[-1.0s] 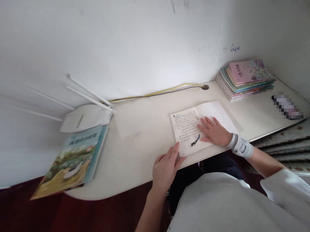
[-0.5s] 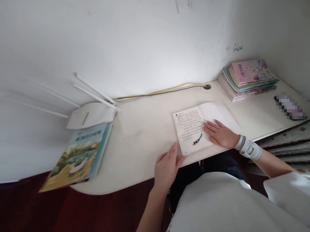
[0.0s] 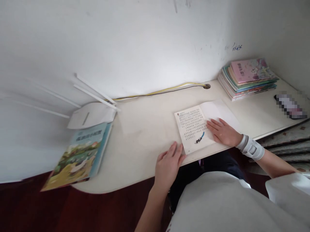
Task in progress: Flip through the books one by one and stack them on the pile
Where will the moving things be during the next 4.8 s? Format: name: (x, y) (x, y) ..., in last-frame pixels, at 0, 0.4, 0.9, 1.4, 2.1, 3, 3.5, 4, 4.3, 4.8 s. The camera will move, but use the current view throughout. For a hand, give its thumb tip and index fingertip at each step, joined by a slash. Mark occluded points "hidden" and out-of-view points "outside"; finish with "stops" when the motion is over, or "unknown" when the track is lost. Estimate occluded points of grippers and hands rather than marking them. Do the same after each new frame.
green picture book: (204, 126) (205, 127) (204, 126) (206, 126) (205, 126) (208, 124) (209, 122) (220, 120) (220, 119) (216, 121)
left hand: (183, 154)/(182, 146) (183, 154)/(182, 146) (189, 156)/(183, 145) (187, 154)/(183, 145) (188, 152)/(183, 144) (177, 137)/(179, 132) (196, 124)/(208, 120) (214, 136)/(206, 123) (214, 136)/(206, 123) (213, 136)/(208, 122)
right hand: (213, 135)/(206, 126) (216, 134)/(210, 125) (185, 145)/(179, 133) (187, 135)/(182, 121) (209, 118)/(206, 110) (205, 139)/(204, 124) (224, 123)/(212, 112) (230, 121)/(232, 112) (232, 120)/(233, 111) (203, 139)/(197, 116)

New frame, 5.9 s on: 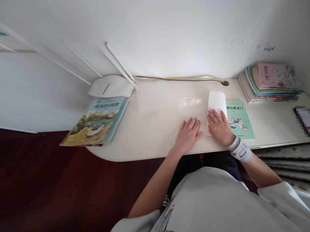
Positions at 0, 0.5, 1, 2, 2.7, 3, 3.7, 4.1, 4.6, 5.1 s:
green picture book: (230, 118) (228, 119) (228, 119) (228, 120) (226, 121) (227, 122) (227, 122) (226, 121) (225, 121) (223, 121)
clear plastic book cover: (196, 114) (196, 113) (197, 114) (196, 116) (196, 120) (198, 120) (197, 122) (195, 121) (192, 121) (190, 122)
left hand: (203, 132)/(199, 121) (205, 134)/(201, 122) (207, 135)/(200, 121) (198, 127)/(195, 116) (193, 132)/(201, 133) (191, 132)/(201, 139) (193, 133)/(201, 141) (186, 129)/(190, 135) (194, 138)/(189, 123) (195, 138)/(188, 123)
right hand: (209, 124)/(206, 116) (210, 112)/(209, 101) (210, 111)/(212, 101) (210, 110)/(210, 103) (211, 109)/(210, 103) (211, 109)/(210, 103) (209, 110)/(209, 105) (209, 109)/(209, 104) (207, 110)/(207, 104) (204, 110)/(204, 104)

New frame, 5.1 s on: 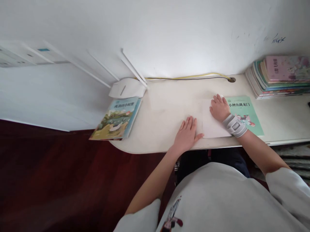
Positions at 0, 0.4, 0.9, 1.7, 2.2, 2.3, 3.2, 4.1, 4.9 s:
green picture book: (230, 117) (229, 117) (228, 117) (222, 128) (234, 117) (234, 116) (222, 113) (219, 114) (219, 114)
clear plastic book cover: (197, 118) (196, 117) (196, 119) (195, 150) hidden hidden hidden hidden hidden
left hand: (202, 134)/(195, 120) (202, 133)/(194, 119) (199, 129)/(192, 116) (175, 118)/(176, 114) (217, 101)/(207, 91) (217, 102)/(212, 96) (212, 114)/(208, 101) (200, 99)/(197, 101) (199, 98)/(200, 99)
right hand: (210, 107)/(210, 101) (216, 110)/(218, 97) (212, 112)/(216, 102) (213, 136)/(207, 113) (246, 133)/(243, 125) (248, 126)/(246, 120) (231, 113)/(234, 101) unknown

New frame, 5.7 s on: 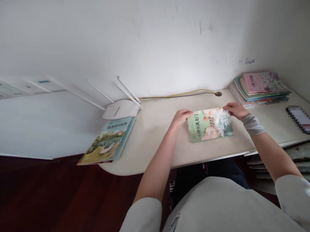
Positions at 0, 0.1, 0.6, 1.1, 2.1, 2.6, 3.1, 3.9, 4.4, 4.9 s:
green picture book: (210, 124) (210, 125) (211, 126) (210, 126) (221, 141) (252, 113) (262, 82) (265, 82) stops
clear plastic book cover: hidden hidden hidden hidden (165, 111) (165, 111) (165, 111) (165, 111) (167, 114) (177, 114)
left hand: (193, 113)/(193, 116) (193, 113)/(193, 116) (214, 121)/(209, 114) (202, 119)/(199, 113) (204, 133)/(198, 126) (204, 144)/(203, 132) (205, 143)/(203, 133) (171, 122)/(164, 117) (175, 127)/(174, 127) (179, 124)/(176, 123)
right hand: (222, 108)/(224, 111) (221, 109)/(223, 112) (216, 113)/(215, 111) (214, 119)/(215, 111) (250, 147)/(250, 150) (279, 117)/(277, 119) (295, 74)/(287, 78) (213, 118)/(213, 112) stops

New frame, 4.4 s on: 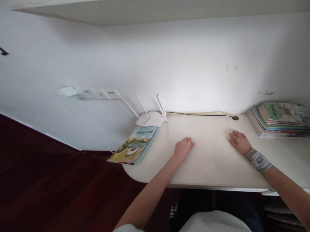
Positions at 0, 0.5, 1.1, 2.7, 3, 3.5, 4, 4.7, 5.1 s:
light blue picture book: (135, 145) (135, 145) (135, 145) (177, 134) (204, 145) (204, 148) (205, 145) (212, 148) (211, 148)
clear plastic book cover: (190, 130) (198, 131) (218, 118) (224, 147) (225, 148) (229, 150) stops
left hand: (192, 143)/(191, 143) (196, 140)/(193, 139) (209, 139)/(204, 130) (162, 139)/(163, 138) (194, 143)/(195, 143) (194, 151)/(191, 146) (199, 152)/(195, 141) (233, 158)/(238, 154) (238, 162)/(242, 157)
right hand: (230, 140)/(230, 134) (231, 139)/(230, 134) (233, 143)/(238, 129) (233, 168)/(229, 158) (234, 168)/(229, 157) (231, 166)/(228, 156) (218, 171)/(215, 158) (250, 159)/(247, 151) (249, 160)/(247, 151)

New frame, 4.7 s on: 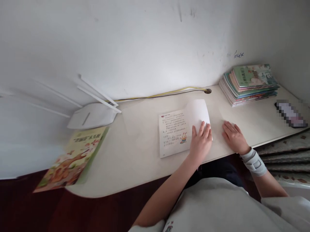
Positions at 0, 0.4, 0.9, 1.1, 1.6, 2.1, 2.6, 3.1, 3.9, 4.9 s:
light blue picture book: (186, 131) (188, 130) (188, 130) (188, 130) (186, 132) (188, 134) (189, 135) (190, 133) (195, 131) (197, 130)
clear plastic book cover: (206, 126) (206, 126) (206, 126) (206, 126) (206, 126) (206, 126) (206, 126) (206, 126) (215, 125) (220, 126)
left hand: (208, 137)/(213, 131) (213, 139)/(217, 132) (213, 137)/(216, 130) (213, 137)/(215, 130) (211, 139)/(214, 131) (215, 141)/(216, 132) (214, 142)/(216, 135) (216, 142)/(218, 136) (212, 144)/(213, 132) (174, 140)/(163, 130)
right hand: (224, 133)/(221, 125) (224, 133)/(221, 125) (221, 134)/(221, 125) (221, 134)/(221, 125) (222, 133)/(221, 126) (222, 133)/(221, 126) (222, 133)/(221, 126) (222, 133)/(222, 125) (220, 135)/(222, 125) (174, 133)/(169, 128)

